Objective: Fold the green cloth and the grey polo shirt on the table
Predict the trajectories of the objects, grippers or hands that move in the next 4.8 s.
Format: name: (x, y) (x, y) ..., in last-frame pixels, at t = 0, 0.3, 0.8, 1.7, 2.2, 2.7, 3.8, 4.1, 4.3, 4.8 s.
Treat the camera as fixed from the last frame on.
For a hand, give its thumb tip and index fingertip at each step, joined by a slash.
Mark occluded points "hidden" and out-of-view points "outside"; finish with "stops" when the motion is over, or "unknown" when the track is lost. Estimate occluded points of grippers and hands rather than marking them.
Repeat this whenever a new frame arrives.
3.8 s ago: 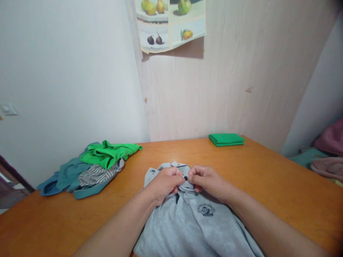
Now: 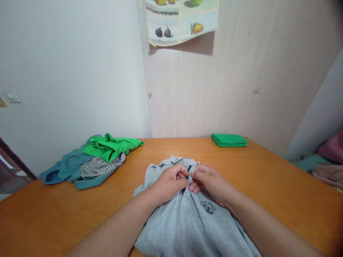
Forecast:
grey polo shirt: (190, 216) (191, 217) (194, 215) (192, 203) (190, 204) (194, 211) (189, 202) (188, 200) (190, 201) (194, 201)
left hand: (187, 182)/(189, 178) (186, 180)/(186, 179) (178, 172)/(176, 176) (157, 154)/(157, 155) (146, 146)/(149, 150) (167, 172)/(158, 173) (161, 159)/(160, 163) (161, 158)/(160, 163) (163, 161)/(162, 165) (164, 171)/(168, 165)
right hand: (190, 175)/(192, 178) (194, 170)/(196, 175) (210, 156)/(213, 166) (215, 152)/(214, 156) (208, 162)/(204, 171) (204, 170)/(196, 174) (214, 156)/(214, 159) (215, 156)/(215, 159) (218, 155)/(218, 157) (222, 154)/(221, 154)

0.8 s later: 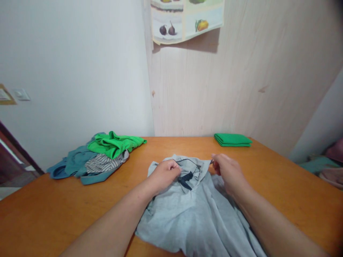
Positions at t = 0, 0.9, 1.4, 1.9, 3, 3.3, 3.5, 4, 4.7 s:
grey polo shirt: (196, 213) (194, 201) (192, 201) (196, 208) (191, 199) (190, 198) (192, 199) (196, 199) (194, 197)
left hand: (180, 171)/(179, 174) (160, 152)/(159, 153) (149, 144)/(152, 148) (169, 170)/(161, 171) (164, 157)/(163, 161) (164, 156)/(162, 161) (166, 158)/(165, 163) (166, 169)/(170, 163) (154, 152)/(153, 149)
right hand: (213, 155)/(216, 165) (218, 151)/(217, 156) (211, 160)/(206, 170) (207, 169)/(198, 172) (217, 155)/(217, 158) (218, 155)/(217, 158) (221, 154)/(220, 157) (225, 153)/(224, 154) (226, 153)/(224, 154)

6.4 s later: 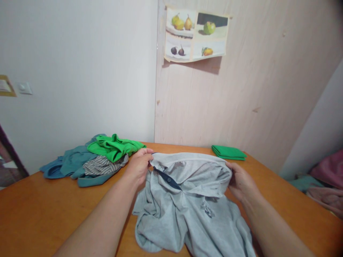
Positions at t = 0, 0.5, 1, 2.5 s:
grey polo shirt: (190, 206) (189, 207) (192, 217) (189, 211)
left hand: (154, 159)/(153, 152) (154, 156)/(153, 152) (191, 176)/(191, 183) (155, 149)/(160, 149)
right hand: (225, 164)/(223, 164) (223, 163)/(222, 163) (211, 168)/(201, 166) (202, 185)/(200, 176)

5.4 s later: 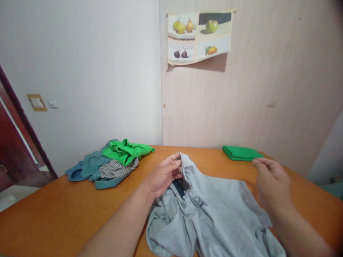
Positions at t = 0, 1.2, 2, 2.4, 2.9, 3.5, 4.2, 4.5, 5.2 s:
grey polo shirt: (209, 216) (208, 215) (205, 221) (202, 215) (201, 213) (202, 213) (202, 221) stops
left hand: (182, 162)/(184, 155) (176, 179)/(170, 178) (196, 188)/(198, 186) (178, 167)/(177, 164) (167, 160)/(164, 155) (150, 153)/(148, 151) (198, 177)/(195, 176) (194, 188)/(192, 177) (186, 179)/(192, 179)

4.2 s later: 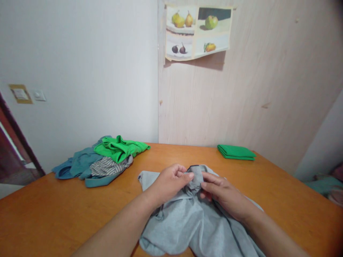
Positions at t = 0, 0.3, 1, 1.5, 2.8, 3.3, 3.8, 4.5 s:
left hand: (193, 175)/(189, 174) (189, 186)/(187, 176) (181, 178)/(187, 177) (178, 174)/(183, 171) (187, 201)/(183, 174) (199, 222)/(198, 205) (191, 232)/(191, 229) (183, 195)/(182, 185)
right hand: (201, 184)/(193, 179) (198, 189)/(190, 188) (197, 186)/(193, 178) (197, 187)/(200, 188) (218, 175)/(217, 169) (217, 183)/(211, 175) (212, 189)/(205, 184) (207, 180)/(201, 170)

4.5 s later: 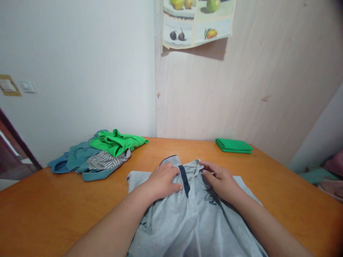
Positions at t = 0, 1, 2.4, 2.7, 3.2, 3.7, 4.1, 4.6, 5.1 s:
grey polo shirt: (194, 215) (192, 217) (194, 219) (193, 222) (195, 229) (190, 221) (192, 215) (194, 214) (196, 216)
left hand: (181, 187)/(180, 177) (185, 198)/(186, 182) (181, 202)/(180, 190) (179, 211)/(180, 192) (180, 224)/(183, 204) (178, 211)/(179, 209) (178, 207)/(178, 209) (175, 174)/(177, 171) unknown
right hand: (204, 173)/(199, 163) (219, 179)/(214, 177) (200, 213)/(190, 188) (205, 214)/(193, 191) (222, 228)/(210, 209) (197, 186)/(194, 180) (193, 173)/(193, 168) (196, 181)/(194, 181) (196, 182)/(194, 184)

